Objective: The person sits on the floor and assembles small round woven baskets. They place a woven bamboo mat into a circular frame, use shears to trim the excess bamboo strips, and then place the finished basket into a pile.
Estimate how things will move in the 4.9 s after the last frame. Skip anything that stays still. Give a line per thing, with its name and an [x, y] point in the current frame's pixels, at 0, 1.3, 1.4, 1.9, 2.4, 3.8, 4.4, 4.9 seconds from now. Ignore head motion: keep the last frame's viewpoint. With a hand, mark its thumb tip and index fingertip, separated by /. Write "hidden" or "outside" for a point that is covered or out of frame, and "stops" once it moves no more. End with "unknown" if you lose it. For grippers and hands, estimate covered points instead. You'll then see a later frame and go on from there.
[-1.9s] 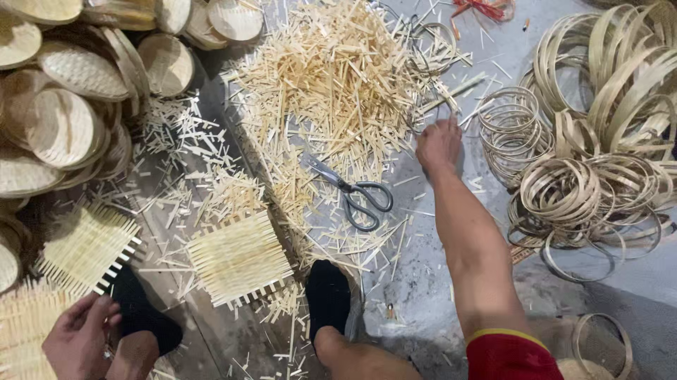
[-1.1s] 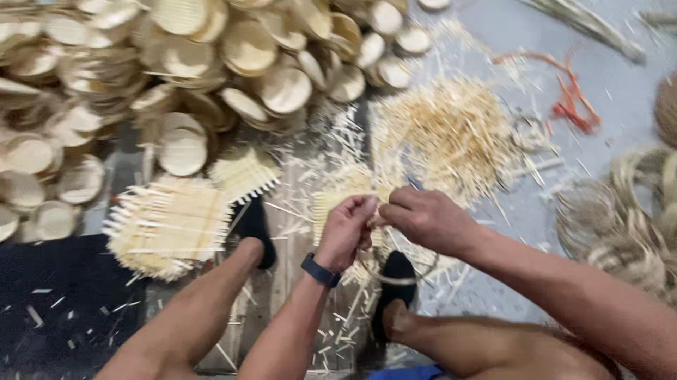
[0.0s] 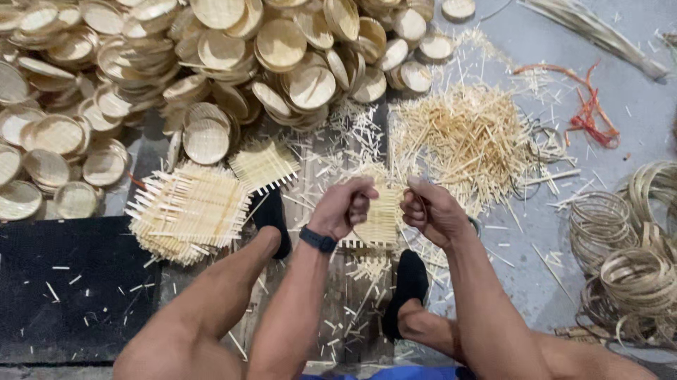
woven bamboo mat: [377, 217] [377, 217] [377, 217] [377, 217] [377, 217] [377, 217] [377, 217] [356, 213]
thin bamboo ring: [387, 216] [364, 218] [360, 210] [353, 212] [354, 211] [349, 226] [353, 220] [356, 218]
left hand: [364, 180]/[364, 194] [340, 185]/[340, 197] [334, 185]/[337, 194] [330, 211]/[327, 207] [330, 209]/[328, 204] [328, 221]/[325, 219] [330, 213]/[328, 211] [351, 195]/[353, 194]
right hand: [415, 179]/[411, 200] [385, 192]/[387, 203] [379, 201]/[380, 207] [375, 207]/[377, 204] [377, 205]/[379, 203] [369, 220]/[374, 219] [372, 212]/[382, 207] [347, 237]/[347, 250]

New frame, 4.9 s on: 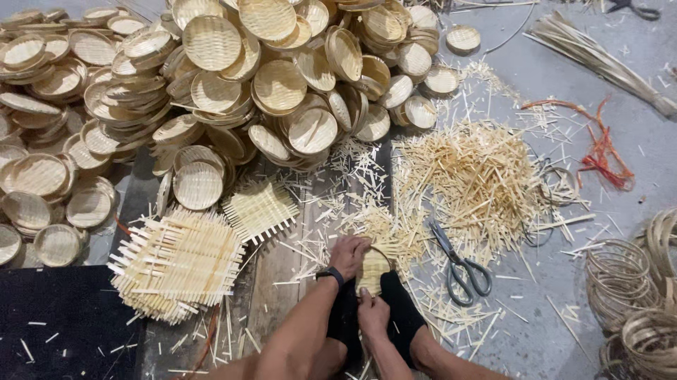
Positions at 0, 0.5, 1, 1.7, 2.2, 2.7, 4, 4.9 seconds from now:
metal shears: [456, 261] [456, 261] [456, 261] [457, 264] [448, 282] [423, 279] [420, 265] [419, 268]
woven bamboo mat: [372, 266] [366, 275] [368, 276] [385, 265] [385, 257] [382, 259] [394, 265] [393, 269]
thin bamboo ring: [371, 268] [365, 278] [366, 276] [378, 266] [379, 262] [378, 264] [388, 271] [386, 277]
round wooden mould with block handle: hidden hidden hidden [380, 267] [381, 261] [380, 263] [390, 271] [389, 277]
left hand: [367, 244]/[368, 242] [362, 255]/[358, 261] [358, 260]/[355, 253] [383, 281]/[370, 258] [381, 270]/[383, 251] [380, 275]/[380, 253] [389, 282]/[389, 259] [388, 292]/[386, 266]
right hand: [363, 287]/[362, 300] [380, 260]/[384, 266] [391, 255]/[397, 261] [461, 295]/[474, 282] [443, 305]/[445, 299] [406, 295]/[418, 303] [427, 281]/[441, 271] [430, 288]/[439, 273]

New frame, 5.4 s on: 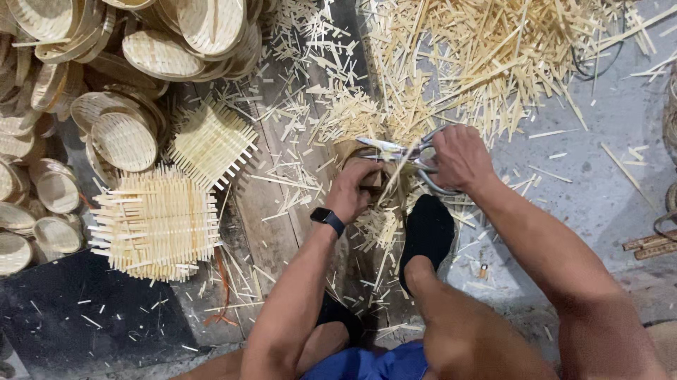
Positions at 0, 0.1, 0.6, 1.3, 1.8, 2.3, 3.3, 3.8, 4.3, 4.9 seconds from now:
metal shears: [410, 155] [419, 156] [417, 154] [415, 153] [436, 134] [470, 121] stops
woven bamboo mat: [368, 172] [368, 176] [365, 172] [361, 172] [361, 176] [373, 181] [366, 172] [374, 166] [330, 149] hidden
thin bamboo ring: [368, 174] [368, 176] [365, 172] [361, 172] [361, 176] [373, 181] [366, 172] [374, 166] [330, 149] hidden
round wooden mould with block handle: [370, 177] [369, 177] [365, 173] [359, 172] [362, 176] [373, 182] [365, 171] [384, 168] [394, 190] [379, 190]
left hand: [365, 192]/[380, 164] [364, 191]/[376, 161] [363, 189]/[370, 161] [365, 189]/[372, 163] [358, 196]/[375, 171] [350, 176]/[346, 171] [352, 192]/[356, 190] [375, 167]/[372, 153] [311, 115]/[312, 121] [360, 162]/[360, 172]
right hand: [427, 164]/[449, 151] [443, 158]/[455, 155] [430, 161]/[454, 155] [427, 163]/[446, 142] [446, 159]/[472, 156] [390, 167]/[398, 165] [388, 179]/[394, 183] [386, 174]/[394, 173] [409, 185]/[398, 193] [400, 179]/[384, 171]

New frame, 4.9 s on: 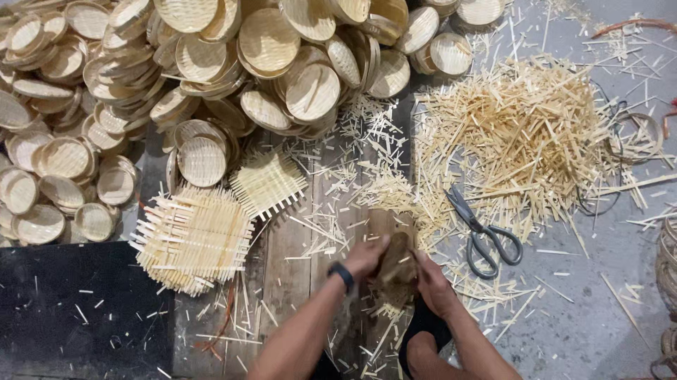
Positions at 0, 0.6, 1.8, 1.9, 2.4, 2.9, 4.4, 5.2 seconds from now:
woven bamboo mat: [269, 183] [266, 175] [382, 234] [382, 234] [381, 241] stops
thin bamboo ring: hidden hidden hidden hidden hidden hidden [414, 318] [395, 287]
round wooden mould with block handle: [397, 264] [377, 246] hidden hidden hidden hidden hidden hidden
left hand: [385, 236]/[381, 246] [277, 201]/[277, 195] [357, 242]/[351, 242] [354, 242]/[345, 235] [310, 217]/[295, 211] [315, 217]/[301, 204] [393, 236]/[394, 273] [368, 237]/[375, 255]
right hand: [421, 255]/[405, 248] [401, 254]/[396, 258] [404, 250]/[417, 251] [415, 253]/[422, 247] outside outside [404, 285]/[405, 272] [430, 264]/[416, 271]

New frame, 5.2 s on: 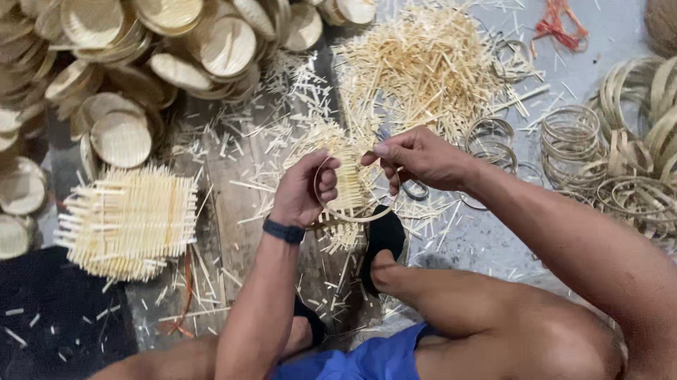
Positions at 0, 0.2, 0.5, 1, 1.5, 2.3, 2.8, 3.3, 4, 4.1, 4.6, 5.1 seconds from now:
metal shears: [404, 174] [404, 174] [404, 174] [404, 174] [404, 174] [404, 174] [404, 174] [404, 174] [404, 174] [404, 174] [404, 174] [410, 155]
woven bamboo mat: [338, 179] [338, 179] [338, 179] [338, 179] [338, 179] [338, 179] [338, 179] [334, 184] [336, 188] [334, 189] [331, 159] [341, 177]
thin bamboo ring: [354, 186] [345, 185] [338, 197] [325, 185] [329, 187] [330, 187] [327, 188] [334, 187] [336, 190] [334, 190] [331, 160] [340, 179]
left hand: [320, 152]/[330, 166] [308, 151]/[314, 166] [314, 154]/[307, 167] [288, 160]/[298, 169] [306, 190]/[300, 185] [307, 191]/[301, 188] [303, 186]/[300, 187] [331, 165]/[326, 157] [333, 164]/[330, 171] [333, 165]/[330, 170] [331, 168]/[328, 157] [343, 197]/[341, 171]
right hand: [379, 148]/[368, 166] [366, 138]/[360, 167] [353, 148]/[366, 174] [347, 168]/[347, 173] [350, 178]/[353, 173] [350, 177]/[354, 172] [350, 180]/[352, 176] [332, 208]/[333, 223] [352, 168]/[358, 175] [349, 170]/[355, 177] [435, 106]/[446, 107] [422, 184]/[432, 167]

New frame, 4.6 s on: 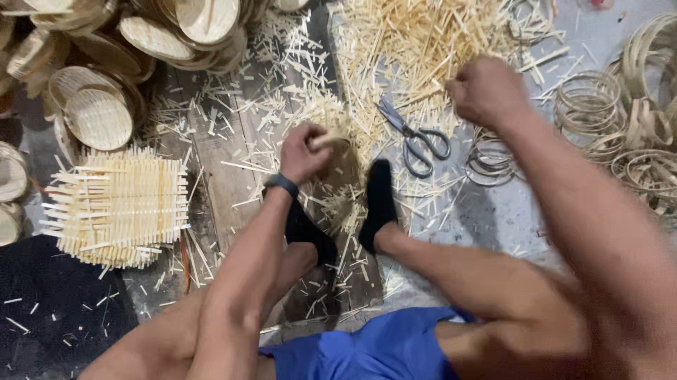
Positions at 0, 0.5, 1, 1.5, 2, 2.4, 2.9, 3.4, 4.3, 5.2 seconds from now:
metal shears: [413, 135] [414, 134] [417, 170] [385, 172] [395, 162] [392, 160] [390, 157] [395, 160] [377, 157] [392, 163]
woven bamboo mat: [328, 141] [344, 154] [339, 139] [339, 154] [343, 152] [347, 151] [344, 148] [347, 151] stops
thin bamboo ring: [328, 141] [337, 162] [334, 150] [338, 163] [341, 163] [344, 162] [340, 162] [343, 165] stops
left hand: [327, 150]/[325, 138] [340, 181]/[339, 153] [337, 161]/[325, 136] [351, 164]/[325, 160] [350, 171]/[331, 150] [346, 177]/[343, 151] [342, 180]/[344, 149] [344, 180]/[351, 154] [343, 181]/[340, 156] [342, 186]/[351, 163]
right hand: [449, 86]/[461, 87] [424, 166]/[436, 148] [418, 188]/[427, 186] [389, 187]/[404, 179] [408, 165]/[416, 159] [408, 165]/[417, 158] [411, 163]/[414, 153] [406, 167]/[420, 155] [391, 164]/[404, 154] [411, 165]/[419, 158]

